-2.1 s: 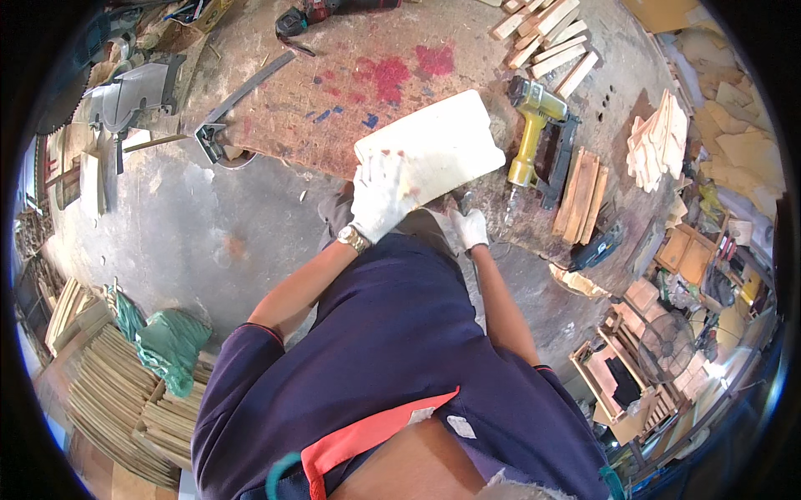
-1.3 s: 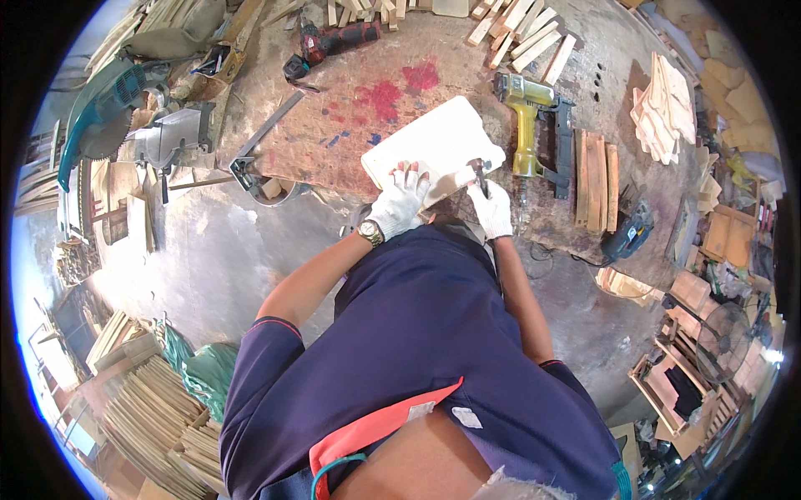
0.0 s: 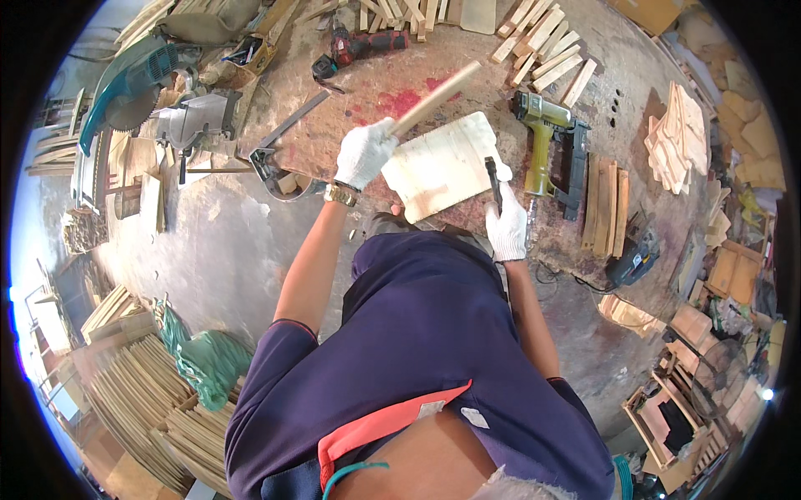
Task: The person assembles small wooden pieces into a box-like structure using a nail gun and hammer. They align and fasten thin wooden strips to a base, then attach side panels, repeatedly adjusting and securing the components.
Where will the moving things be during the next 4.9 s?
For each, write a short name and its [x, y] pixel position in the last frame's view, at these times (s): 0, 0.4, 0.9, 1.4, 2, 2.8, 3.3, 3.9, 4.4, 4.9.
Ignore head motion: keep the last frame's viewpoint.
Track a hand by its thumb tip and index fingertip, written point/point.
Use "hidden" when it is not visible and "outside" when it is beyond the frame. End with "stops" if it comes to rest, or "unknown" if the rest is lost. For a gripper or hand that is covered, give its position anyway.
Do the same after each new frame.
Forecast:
notched plywood panel: [432, 100] [368, 115] [363, 132] [365, 133] [378, 137] [447, 154] stops
metal claw hammer: [494, 182] [486, 205] [423, 193] [453, 183] [480, 179] [458, 150] [472, 140] [466, 146] [477, 147] [471, 143]
left hand: [395, 139]/[389, 125] [344, 139]/[349, 149] [339, 162]/[345, 162] [341, 163]/[346, 163] [350, 165]/[355, 171] [445, 170]/[419, 131] [446, 168]/[420, 130] [445, 169]/[420, 132] stops
right hand: [493, 203]/[498, 185] [486, 229]/[490, 226] [453, 211]/[449, 192] [469, 205]/[470, 188] [486, 205]/[490, 194] [475, 173]/[476, 150] [481, 176]/[486, 153] [475, 177]/[481, 154] [481, 177]/[487, 157] [475, 166]/[482, 149]

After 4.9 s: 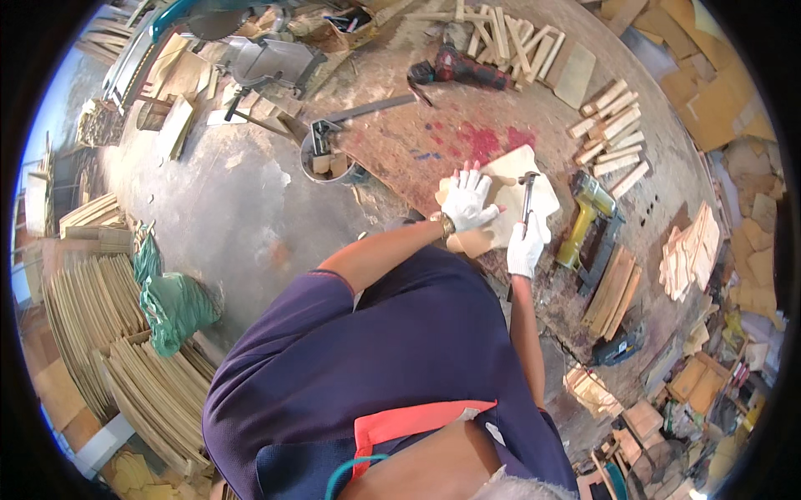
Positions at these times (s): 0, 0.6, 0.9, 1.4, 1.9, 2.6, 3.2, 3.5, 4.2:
notched plywood panel: [496, 197] [500, 202] [502, 207] [505, 201] [456, 140] [451, 134] [339, 114] [358, 111] [378, 116]
pale notched plywood panel: [546, 200] [546, 200] [546, 200] [546, 200] [546, 200] [504, 213] [488, 179] [494, 183] [518, 201]
metal claw hammer: [527, 200] [412, 154] [414, 147] stops
metal combination square: [358, 111] [358, 111] [363, 113] [337, 72] stops
left hand: [497, 212]/[488, 175] [410, 146]/[403, 137] [331, 129]/[310, 127] [305, 105]/[302, 111] [419, 140]/[425, 143] [427, 147]/[422, 142] [329, 133]/[323, 133] [338, 116]/[330, 115] [375, 117]/[361, 99]
right hand: [521, 221]/[532, 208] [496, 247]/[501, 241] [491, 259]/[495, 257] [497, 242]/[484, 246] [447, 213]/[458, 215] [511, 244]/[503, 243] [503, 208]/[499, 211] [509, 215]/[505, 215] [512, 267]/[503, 264]

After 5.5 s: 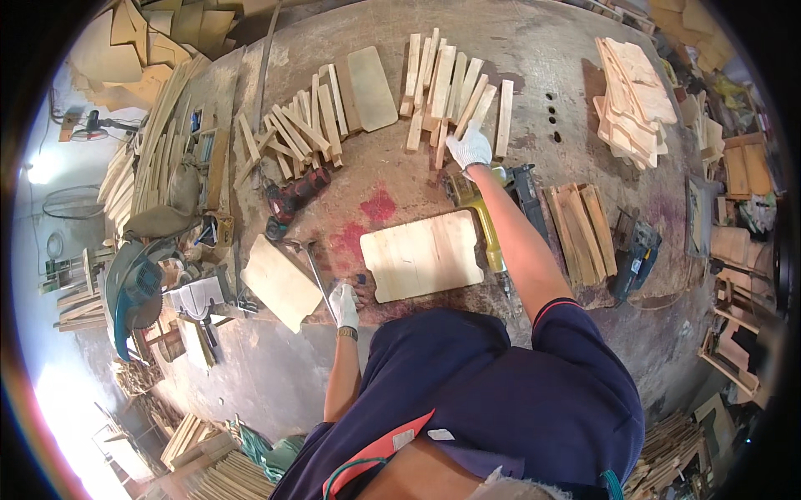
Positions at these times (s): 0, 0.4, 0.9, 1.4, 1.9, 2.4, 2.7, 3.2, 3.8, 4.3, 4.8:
thin wooden strip: [471, 106] [474, 115] [413, 277] [421, 256] stops
left hand: [346, 280]/[354, 282] [344, 276]/[354, 279] [351, 269]/[358, 268] [378, 273]/[376, 272] [384, 276]/[380, 267] [384, 278]/[381, 274] stops
right hand: [451, 135]/[472, 121] [471, 139]/[479, 124] [457, 278]/[444, 272] [468, 256]/[466, 249] [471, 255]/[469, 239] [473, 254]/[471, 238] [473, 256]/[470, 239] [472, 256]/[470, 238] [473, 254]/[472, 238] [474, 256]/[473, 240] [478, 259]/[474, 246]

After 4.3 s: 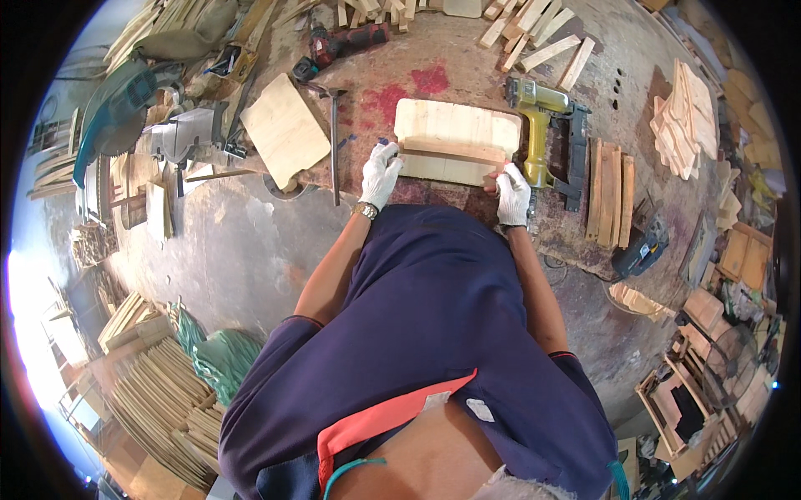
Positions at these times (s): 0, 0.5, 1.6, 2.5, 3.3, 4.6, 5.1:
yellow nail gun: [546, 132] [546, 132] [546, 132] [546, 132] [546, 124] [543, 192] [530, 182]
left hand: [399, 160]/[397, 155] [399, 159]/[393, 157] [415, 147]/[404, 158] [415, 147]/[405, 157] [419, 148]/[404, 160] [425, 148]/[407, 157] [428, 146]/[408, 157]
right hand: [500, 175]/[502, 160] [503, 179]/[503, 166] [504, 169]/[503, 166] [500, 165]/[498, 163] [526, 135]/[560, 114] [533, 203]/[529, 203] [519, 203]/[519, 201]

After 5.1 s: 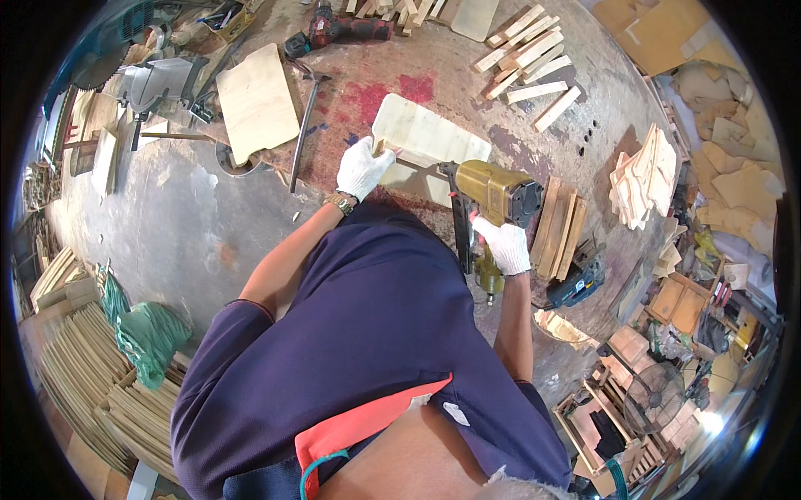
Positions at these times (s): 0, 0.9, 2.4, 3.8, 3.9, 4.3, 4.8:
pale notched plywood panel: [427, 144] [427, 144] [410, 116] [418, 116] stops
yellow nail gun: [489, 207] [464, 189] [481, 183] [516, 184] stops
thin wooden strip: [418, 159] [401, 151] [408, 124] [418, 124] stops
thin wooden strip: hidden hidden outside outside [438, 2] [463, 21] [467, 25]
left hand: [397, 152]/[373, 158] [388, 175]/[370, 124] [356, 136]/[350, 127] [419, 27]/[405, 18] [420, 27]/[408, 24] [419, 55]/[409, 52] [454, 57]/[437, 49]
right hand: [473, 225]/[473, 222] [449, 209]/[451, 192] [529, 146]/[541, 150] [499, 191]/[526, 174] [500, 188]/[528, 172] [485, 180]/[512, 161] [474, 205]/[491, 189]

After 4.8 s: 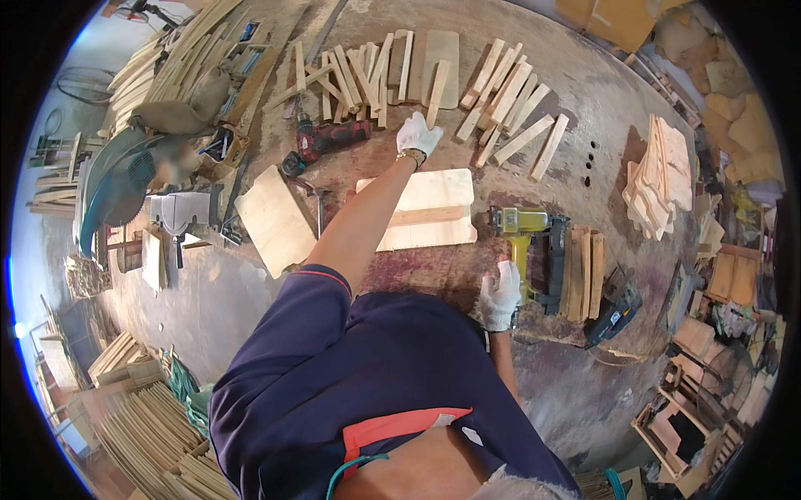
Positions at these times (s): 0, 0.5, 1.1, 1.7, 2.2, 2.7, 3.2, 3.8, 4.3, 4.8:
thin wooden strip: [437, 94] [439, 186] [416, 239] stops
left hand: [437, 129]/[421, 124] [396, 214]/[396, 203] [370, 250]/[365, 231] [379, 244]/[375, 231] [369, 240]/[360, 229] [371, 221]/[366, 234] [384, 229]/[378, 233] stops
right hand: [490, 275]/[502, 256] [498, 249]/[510, 232] [467, 239]/[469, 217] [468, 232]/[470, 218] [465, 236]/[470, 214] [464, 227]/[471, 215] stops

